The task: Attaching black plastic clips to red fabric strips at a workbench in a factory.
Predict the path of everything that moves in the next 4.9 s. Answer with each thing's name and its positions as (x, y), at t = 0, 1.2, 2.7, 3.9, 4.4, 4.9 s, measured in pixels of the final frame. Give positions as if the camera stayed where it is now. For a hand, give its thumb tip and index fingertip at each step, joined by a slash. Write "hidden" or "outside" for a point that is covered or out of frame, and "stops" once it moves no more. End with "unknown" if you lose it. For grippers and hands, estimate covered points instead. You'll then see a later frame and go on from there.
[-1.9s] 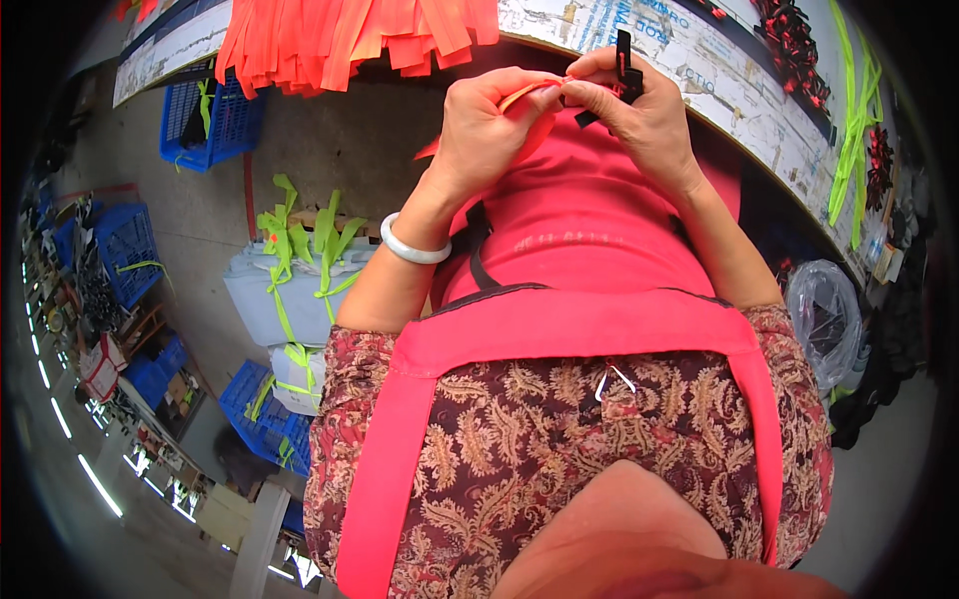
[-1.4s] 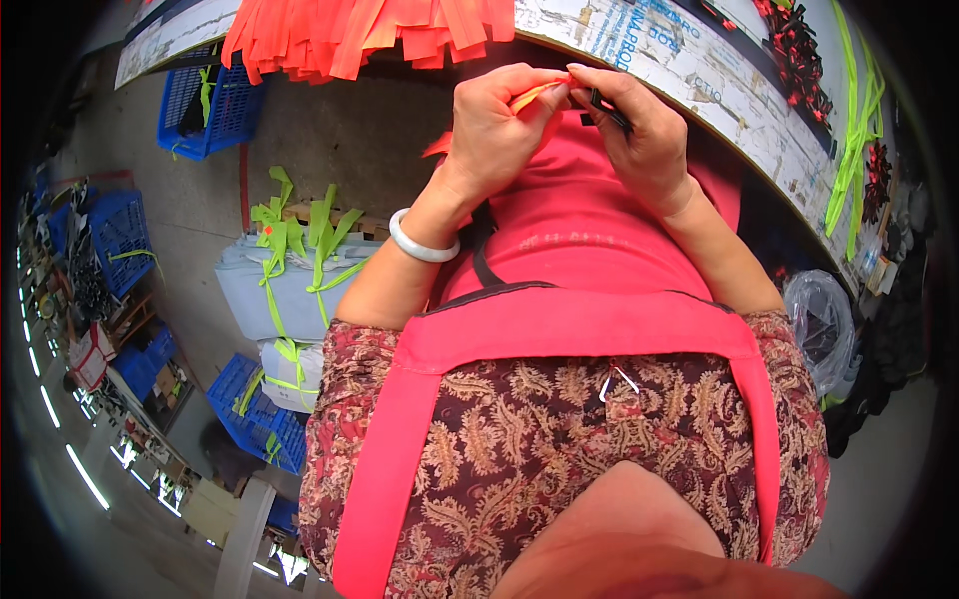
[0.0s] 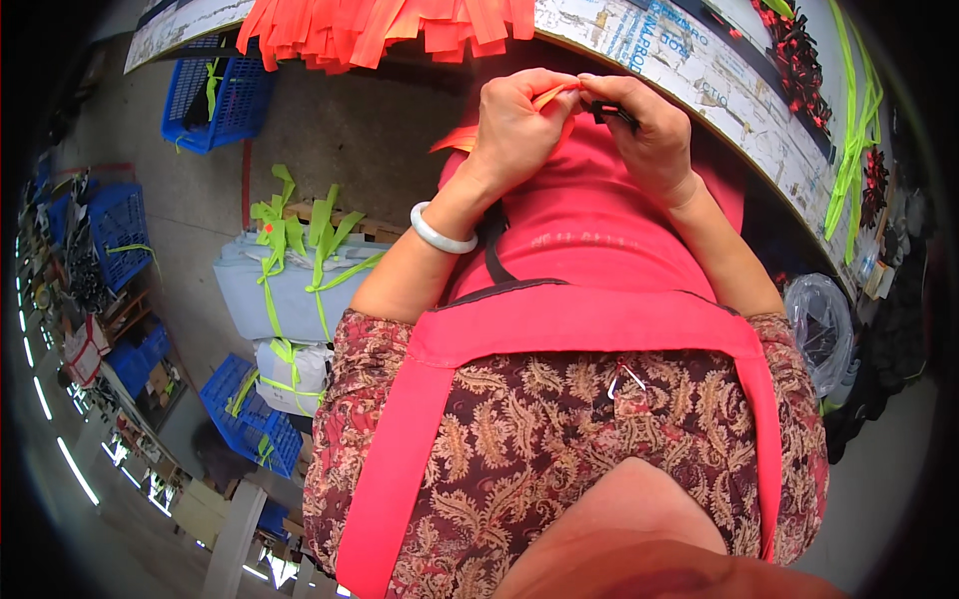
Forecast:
red fabric strip: (551, 94) (547, 108) (541, 106) (561, 93) (572, 100) (566, 108)
bunch of black clips: (614, 114) (636, 92) (643, 88) (665, 82) (674, 88) (668, 98)
black clip with red head: hidden (599, 113) (604, 105) (623, 102) (633, 107) (615, 111)
left hand: (576, 92)/(582, 84) (574, 97)/(580, 90) (569, 98)/(582, 91) (586, 86)/(594, 85) (601, 97)/(608, 91) (598, 106)/(599, 96)
right hand: (592, 99)/(590, 76) (599, 94)/(583, 88) (609, 82)/(593, 80) (630, 78)/(614, 76) (643, 88)/(621, 81) (624, 95)/(613, 85)

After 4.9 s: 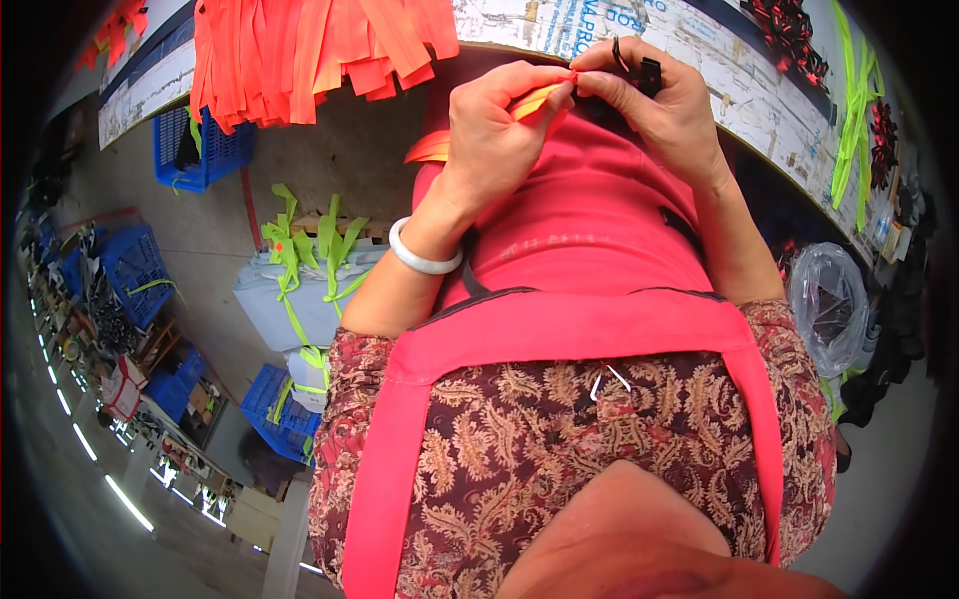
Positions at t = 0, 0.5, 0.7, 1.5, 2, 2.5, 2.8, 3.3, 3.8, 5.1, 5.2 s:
red fabric strip: (533, 100) (533, 95) (528, 96) (532, 87) (542, 101) (531, 80) (528, 80) (509, 86) (485, 83) (501, 101) (500, 101)
bunch of black clips: (641, 72) (637, 67) (630, 77) (641, 70) (636, 82) (639, 69) (632, 78) (624, 77) (622, 77) (627, 84) (626, 85)
black clip with red head: (586, 96) (588, 102) (588, 101) (589, 97) (589, 99) (589, 102) (584, 109) (572, 93) (523, 119) (561, 127) (558, 133)
left hand: (567, 93)/(568, 81) (557, 91)/(568, 80) (558, 95)/(565, 84) (562, 88)/(567, 77) (560, 92)/(566, 76) (565, 84)/(571, 73) (556, 79)/(559, 69) (529, 77)/(542, 66) (514, 73)/(528, 64) (537, 105)/(546, 91) (537, 107)/(546, 91)
right hand: (592, 78)/(580, 67) (586, 74)/(574, 66) (582, 82)/(572, 71) (592, 78)/(582, 72) (588, 87)/(584, 76) (586, 75)/(574, 67) (582, 80)/(568, 65) (572, 81)/(562, 80) (559, 86)/(555, 83) stops

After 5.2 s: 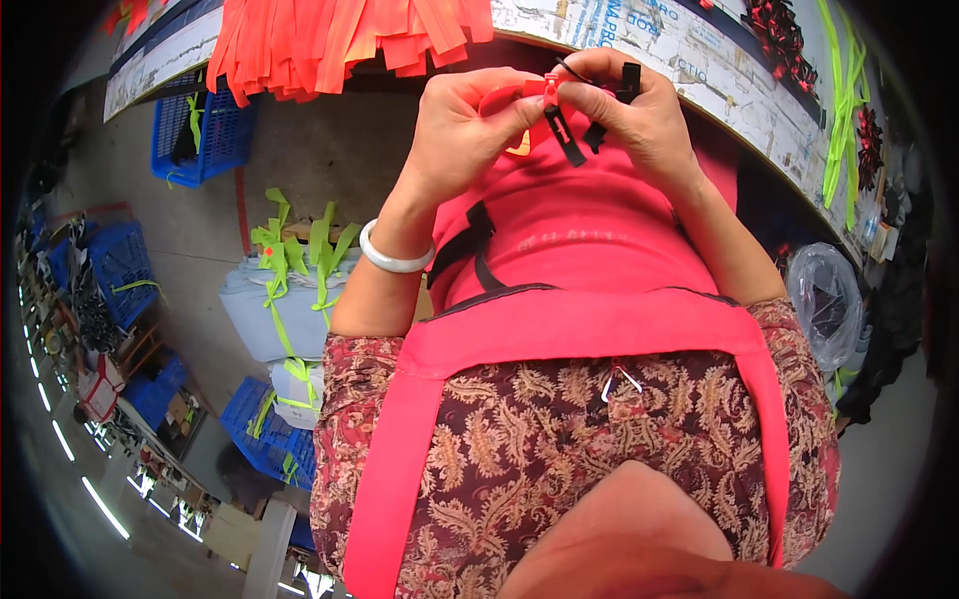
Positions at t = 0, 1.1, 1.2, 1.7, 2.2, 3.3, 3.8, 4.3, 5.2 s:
red fabric strip: (506, 96) (525, 140) (526, 140) (534, 148) (534, 141) (532, 137) (537, 128) (556, 97) (594, 118)
bunch of black clips: (628, 84) (654, 130) (658, 120) (635, 155) (629, 143) (622, 136) (618, 131) (648, 100) (638, 60)
black clip with red head: (562, 129) (568, 155) (566, 155) (572, 160) (567, 161) (560, 165) (565, 160) (597, 121) hidden
left hand: (542, 102)/(551, 89) (549, 136)/(567, 117) (545, 137)/(563, 118) (557, 141)/(573, 121) (557, 137)/(574, 115) (557, 139)/(574, 129) (561, 125)/(574, 110) (583, 94)/(590, 98) (600, 72)/(612, 71)
right hand: (565, 88)/(560, 77) (593, 116)/(574, 105) (628, 88)/(581, 90) (577, 157)/(572, 125) (570, 143)/(570, 120) (574, 137)/(567, 119) (572, 129)/(566, 111) (607, 87)/(601, 94) (610, 48)/(620, 51)

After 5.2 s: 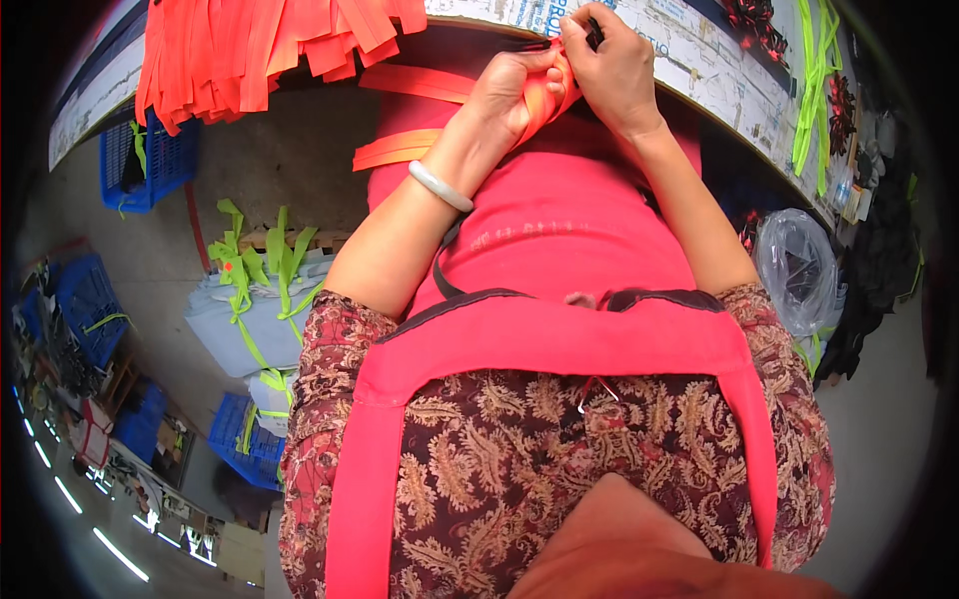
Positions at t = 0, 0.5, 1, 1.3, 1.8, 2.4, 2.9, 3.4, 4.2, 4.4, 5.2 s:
red fabric strip: (545, 99) (550, 99) (553, 101) (549, 106) (535, 101) (541, 106) (531, 109) (504, 102) (491, 102) stops
bunch of black clips: (593, 33) (605, 49) (612, 50) (598, 54) (660, 96) (645, 124) (647, 123) (624, 132) (624, 113) (619, 116) (605, 124)
black clip with red head: hidden hidden (588, 83) (574, 97) (520, 70) (526, 105) (535, 128) (542, 145) (556, 136) (555, 132) (542, 129)
left hand: (551, 48)/(564, 46) (559, 52)/(571, 57) (559, 55)/(573, 57) (553, 52)/(563, 55) (542, 75)/(554, 64) (538, 108)/(552, 86) (550, 107)/(566, 94) (545, 105)/(548, 101) (544, 109)/(545, 92) (543, 99)/(544, 90) (541, 108)/(541, 96)
right hand: (562, 22)/(572, 25) (570, 41)/(579, 50) (576, 44)/(580, 56) (570, 42)/(574, 51) (608, 84)/(598, 79) (592, 103)/(581, 88) (583, 117)/(578, 98) (566, 126)/(563, 116) (574, 97)/(569, 97) (568, 102)/(561, 96) (557, 107)/(549, 99)

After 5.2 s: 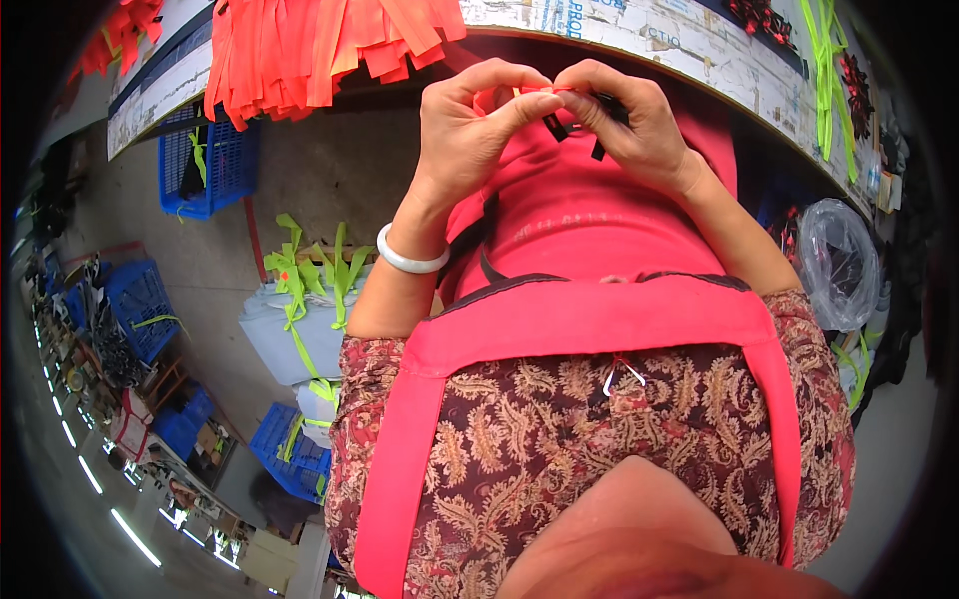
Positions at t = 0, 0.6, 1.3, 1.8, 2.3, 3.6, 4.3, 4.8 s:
red fabric strip: (502, 99) (490, 98) (483, 96) (499, 93) (538, 53) hidden hidden hidden
red fabric strip: hidden hidden hidden hidden (505, 63) (372, 151) (435, 178) (523, 109)
bunch of black clips: (611, 111) (608, 96) (585, 102) (602, 80) (611, 2) (547, 54) (600, 104) (598, 67)
black clip with red head: (553, 121) (563, 120) (527, 124) (537, 122) hidden hidden hidden hidden
left hand: (548, 101)/(548, 91) (529, 90)/(531, 84) (522, 85)/(523, 89) (534, 104)/(530, 90) (541, 127)/(540, 118) (377, 87)/(378, 66) (581, 138)/(595, 94) (530, 94)/(538, 97)
right hand: (563, 99)/(557, 94) (559, 88)/(553, 95) (536, 108)/(534, 108) (549, 80)/(545, 83) (559, 0)/(555, 5) (531, 88)/(530, 67) (564, 116)/(558, 113) (556, 73)/(550, 80)

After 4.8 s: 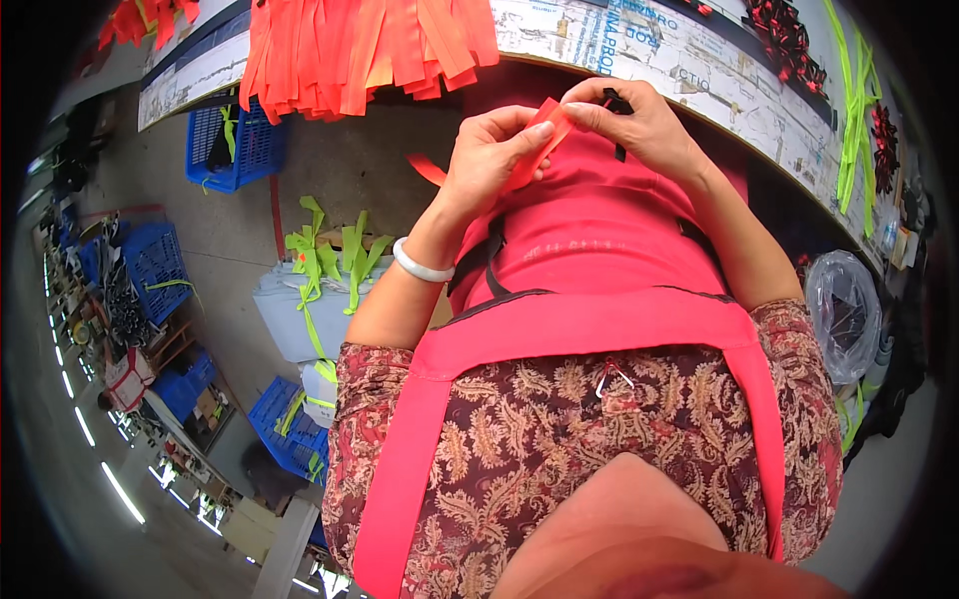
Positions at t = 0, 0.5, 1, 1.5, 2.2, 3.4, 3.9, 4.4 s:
red fabric strip: (539, 138) (547, 146) (562, 133) (540, 129) (561, 103) (524, 112) (527, 118) (524, 123)
bunch of black clips: (616, 103) (610, 111) (612, 101) (635, 97) (630, 98) (623, 100) stops
black clip with red head: hidden hidden (581, 130) (587, 100) (588, 104) (558, 139) (561, 149) (562, 148)
left hand: (547, 125)/(555, 127) (553, 115)/(556, 117) (553, 113)/(562, 111) (544, 93)/(550, 84) (571, 107)/(578, 99) (532, 105)/(546, 99) (531, 108)/(549, 107) (539, 114)/(552, 116)
right hand: (574, 106)/(568, 112) (576, 112)/(576, 112) (580, 111)/(579, 124) (597, 91)/(580, 94) (594, 92)/(583, 99) (574, 101)/(567, 106) (568, 116)/(571, 117) (567, 113)/(565, 113)

